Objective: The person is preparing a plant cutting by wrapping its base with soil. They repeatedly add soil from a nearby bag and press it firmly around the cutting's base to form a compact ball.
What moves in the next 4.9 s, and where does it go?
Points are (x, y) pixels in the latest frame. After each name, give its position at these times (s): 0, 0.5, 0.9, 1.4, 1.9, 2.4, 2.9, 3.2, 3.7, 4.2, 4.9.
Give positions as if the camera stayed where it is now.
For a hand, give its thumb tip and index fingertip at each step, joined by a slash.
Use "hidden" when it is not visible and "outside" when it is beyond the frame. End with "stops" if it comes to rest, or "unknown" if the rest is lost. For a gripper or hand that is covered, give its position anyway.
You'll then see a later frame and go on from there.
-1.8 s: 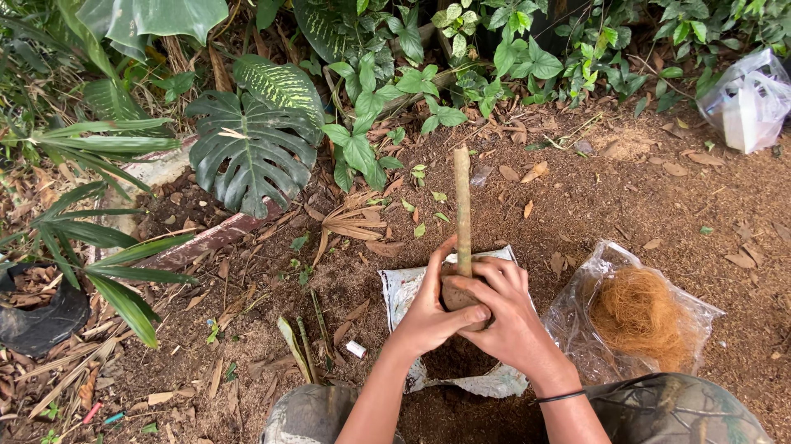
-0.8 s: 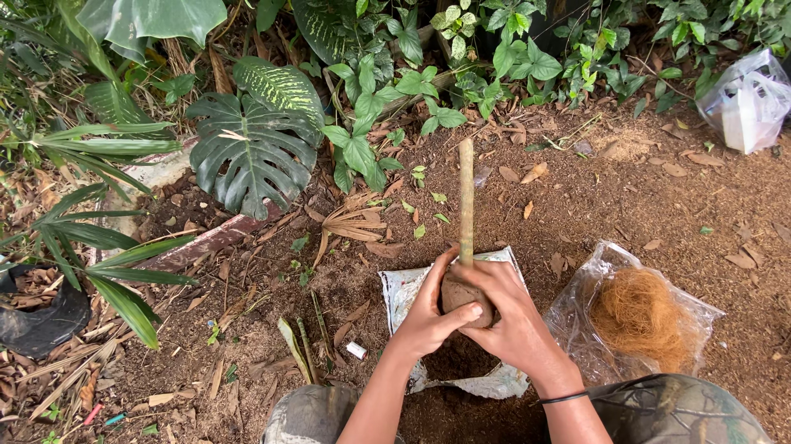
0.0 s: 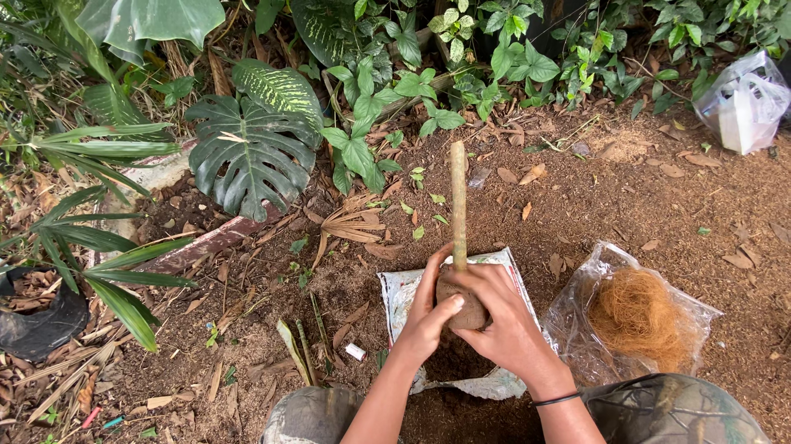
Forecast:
left hand: (464, 300)/(453, 246) (449, 286)/(441, 240) (451, 304)/(445, 239) (455, 311)/(446, 241) (462, 304)/(443, 237) (475, 306)/(452, 247) (481, 303)/(447, 238) (464, 299)/(449, 242) (460, 304)/(449, 250) (462, 297)/(451, 250) (462, 304)/(445, 252)
right hand: (448, 326)/(449, 276) (460, 303)/(455, 270) (468, 301)/(460, 278) (468, 300)/(463, 274) (471, 318)/(462, 270) (457, 325)/(464, 274) (458, 322)/(455, 277) (457, 329)/(456, 277) (448, 334)/(455, 278) (462, 314)/(454, 276) (469, 323)/(454, 277)

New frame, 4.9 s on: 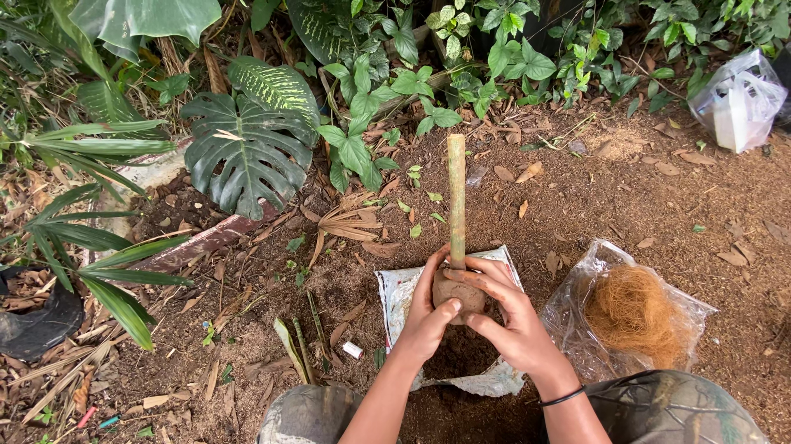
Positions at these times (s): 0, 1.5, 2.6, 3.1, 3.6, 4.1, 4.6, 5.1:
left hand: (462, 302)/(444, 250) (451, 295)/(437, 250) (457, 291)/(457, 253) (457, 294)/(453, 261) (458, 288)/(455, 259) (450, 296)/(453, 258) (437, 290)/(462, 256) (428, 272)/(446, 246)
right hand: (468, 321)/(453, 274) (448, 342)/(454, 267) (450, 330)/(464, 274) (451, 329)/(461, 271) (451, 325)/(463, 264) (449, 319)/(465, 262) (451, 325)/(461, 274) (447, 323)/(470, 259)

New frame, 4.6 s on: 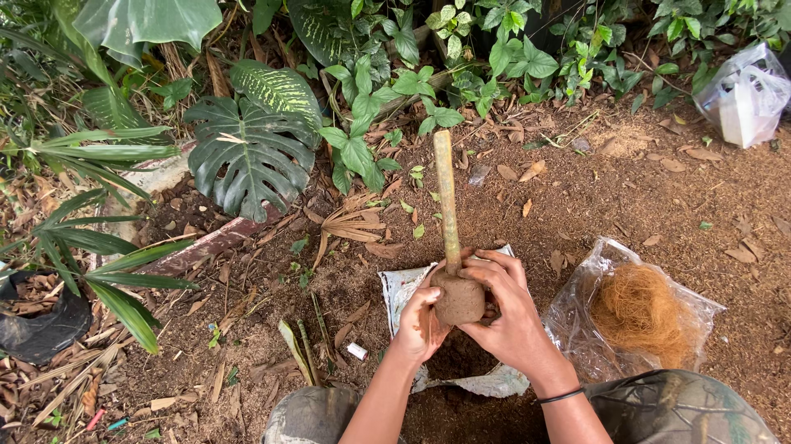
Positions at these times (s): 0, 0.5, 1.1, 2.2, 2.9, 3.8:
plant cutting with soil ball: (452, 247) (449, 242) (463, 239) (468, 238) (461, 237) (463, 242)
left hand: (439, 290)/(464, 256) (429, 273)/(448, 246) (465, 293)/(454, 246) (459, 298)/(444, 238) (463, 288)/(437, 236) (471, 311)/(460, 259)
right hand: (454, 325)/(463, 274) (449, 323)/(472, 259) (463, 315)/(477, 263) (474, 293)/(479, 258) (457, 317)/(472, 257) (459, 332)/(467, 270)

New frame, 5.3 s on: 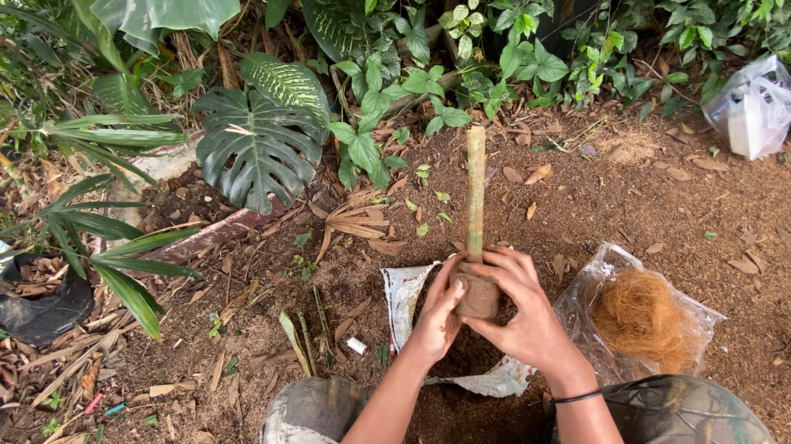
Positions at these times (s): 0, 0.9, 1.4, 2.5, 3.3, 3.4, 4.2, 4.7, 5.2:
left hand: (460, 283)/(467, 255) (474, 298)/(473, 255) (478, 306)/(481, 276) (455, 279)/(465, 260) (472, 301)/(460, 250) (456, 287)/(457, 251) (464, 297)/(464, 249) (450, 272)/(468, 260) (457, 281)/(470, 275)
right hand: (465, 325)/(468, 270) (456, 331)/(453, 283) (452, 344)/(454, 279) (453, 330)/(457, 277) (454, 323)/(462, 278) (455, 329)/(460, 280) (458, 327)/(460, 284) (460, 332)/(464, 270) (455, 334)/(459, 278)

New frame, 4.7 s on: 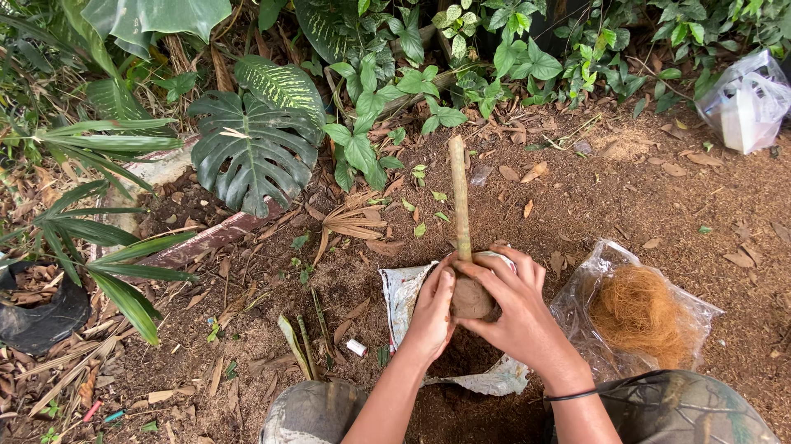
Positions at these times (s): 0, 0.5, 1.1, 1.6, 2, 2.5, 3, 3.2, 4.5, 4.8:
plant cutting with soil ball: (463, 247) (460, 249) (456, 249) (456, 251) (461, 249) (461, 249) (465, 249) (463, 249) (453, 246) (432, 247)
left hand: (447, 270)/(465, 258) (454, 279)/(467, 273) (470, 302)/(468, 270) (471, 306)/(467, 269) (456, 299)/(469, 266) (468, 299)/(467, 259) (470, 299)/(464, 262) (467, 295)/(466, 257) (446, 280)/(450, 249) (426, 262)/(449, 263)

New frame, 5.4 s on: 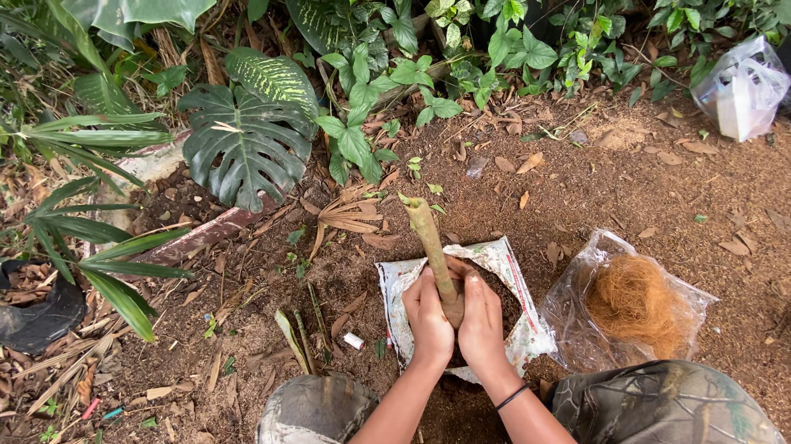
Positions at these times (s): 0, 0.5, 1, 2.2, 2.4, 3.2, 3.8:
plant cutting with soil ball: (440, 271) (461, 270) (475, 271) (469, 269) (485, 240) (478, 252) (473, 250)
left hand: (428, 271)/(455, 279) (424, 261)/(440, 232) (445, 263)/(473, 247) (443, 269)/(464, 234) (458, 272)/(469, 250) (426, 262)/(429, 239) (468, 274)/(472, 272)
right hand: (472, 275)/(445, 264) (483, 269)/(448, 276) (490, 270)/(464, 279) (490, 279)/(469, 292) (517, 282)/(474, 262) (489, 260)/(457, 275) (489, 268)/(460, 248)

